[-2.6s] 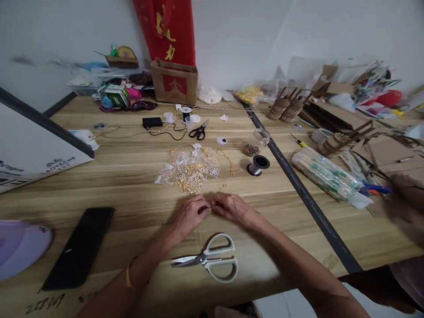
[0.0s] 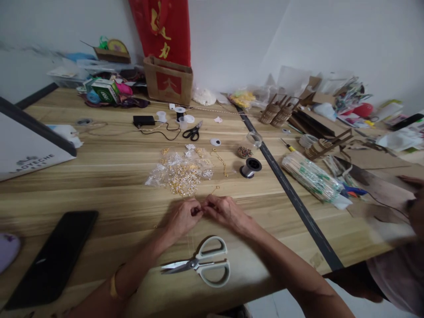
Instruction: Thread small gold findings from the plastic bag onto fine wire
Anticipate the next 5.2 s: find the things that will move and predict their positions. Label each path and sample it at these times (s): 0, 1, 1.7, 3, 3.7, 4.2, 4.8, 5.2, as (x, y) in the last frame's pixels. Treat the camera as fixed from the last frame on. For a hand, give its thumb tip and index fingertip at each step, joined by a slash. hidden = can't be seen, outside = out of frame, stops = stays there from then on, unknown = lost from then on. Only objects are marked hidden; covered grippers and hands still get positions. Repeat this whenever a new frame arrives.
fine wire strand with gold findings: (203, 208) (204, 208) (201, 207) (202, 210) (193, 212) (189, 211) stops
left hand: (200, 211)/(199, 217) (203, 210)/(204, 212) (201, 210)/(201, 214) (200, 215)/(203, 221) (190, 214)/(191, 219) (186, 212)/(186, 217) (193, 209)/(190, 212) (190, 209)/(189, 212)
right hand: (207, 209)/(206, 209) (206, 206)/(207, 206) (204, 207)/(206, 208) (251, 192)/(245, 184) (256, 183)/(260, 175) (252, 175)/(262, 157) (197, 210)/(187, 207) (193, 207)/(191, 210)

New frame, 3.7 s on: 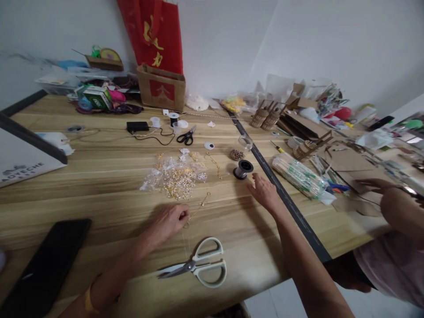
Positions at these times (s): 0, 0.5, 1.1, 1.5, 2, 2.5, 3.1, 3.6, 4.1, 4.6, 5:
left hand: (186, 217)/(186, 222) (181, 215)/(182, 220) (188, 212)/(185, 215) (185, 212)/(184, 215) (186, 212)/(185, 214) (188, 209)/(184, 211) (191, 209)/(185, 211) (188, 211)/(187, 215) (188, 211)/(186, 214) stops
right hand: (249, 184)/(252, 176) (244, 176)/(252, 159) (192, 212)/(182, 210) (188, 210)/(186, 213) (191, 207)/(191, 209) (190, 207)/(191, 209) (189, 208)/(189, 208) (187, 211)/(189, 213) (189, 209)/(190, 213) stops

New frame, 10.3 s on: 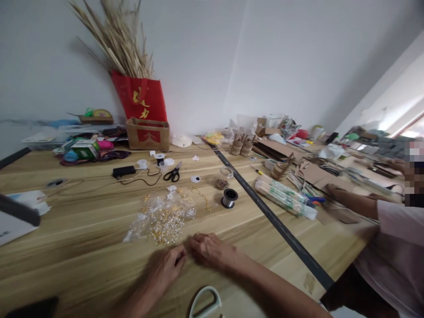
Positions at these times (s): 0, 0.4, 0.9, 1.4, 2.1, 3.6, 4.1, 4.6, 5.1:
left hand: (182, 256)/(185, 261) (188, 251)/(191, 257) (192, 249)/(189, 253) (192, 247)/(187, 254) (180, 248)/(181, 255) (176, 259)/(179, 264) (178, 256)/(178, 264) stops
right hand: (196, 252)/(193, 250) (200, 251)/(198, 248) (198, 252)/(198, 254) (194, 251)/(193, 254) (187, 249)/(187, 252) (186, 256)/(186, 260) (183, 259)/(188, 257) (183, 258)/(183, 255) (185, 259)/(188, 261)

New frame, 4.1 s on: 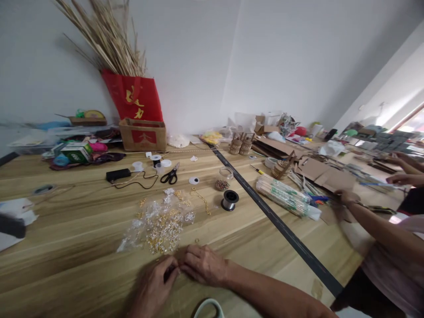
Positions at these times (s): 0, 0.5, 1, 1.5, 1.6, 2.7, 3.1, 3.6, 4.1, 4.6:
fine wire strand with gold findings: (180, 270) (180, 271) (180, 270) (180, 269) (181, 269) (178, 274) (173, 278) (177, 275) stops
left hand: (175, 267)/(176, 276) (178, 267)/(176, 276) (178, 267)/(177, 276) (178, 270)/(180, 275) (178, 269)/(180, 274) (167, 285)/(169, 284) (161, 286)/(164, 286) (181, 274)/(174, 273) stops
right hand: (181, 270)/(186, 267) (181, 269)/(182, 265) (183, 270)/(187, 271) (184, 267)/(184, 270) (184, 266)/(186, 271) (183, 268)/(186, 274) (180, 274)/(182, 276) (180, 272)/(179, 274) (182, 272)/(183, 274) (184, 270)/(182, 276)

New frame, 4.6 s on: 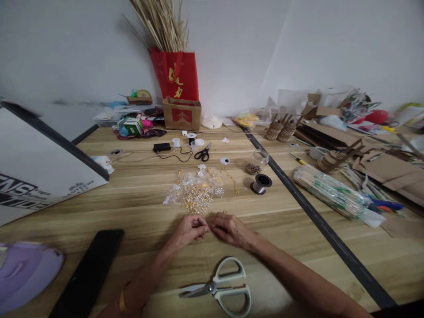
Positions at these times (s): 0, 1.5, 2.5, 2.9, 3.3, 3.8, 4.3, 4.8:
right hand: (213, 228)/(212, 232) (211, 228)/(210, 231) (213, 229)/(211, 229) (213, 226)/(213, 230) (212, 230)/(211, 231) (211, 232)/(210, 231) (219, 225)/(218, 226) (209, 229)/(204, 227)

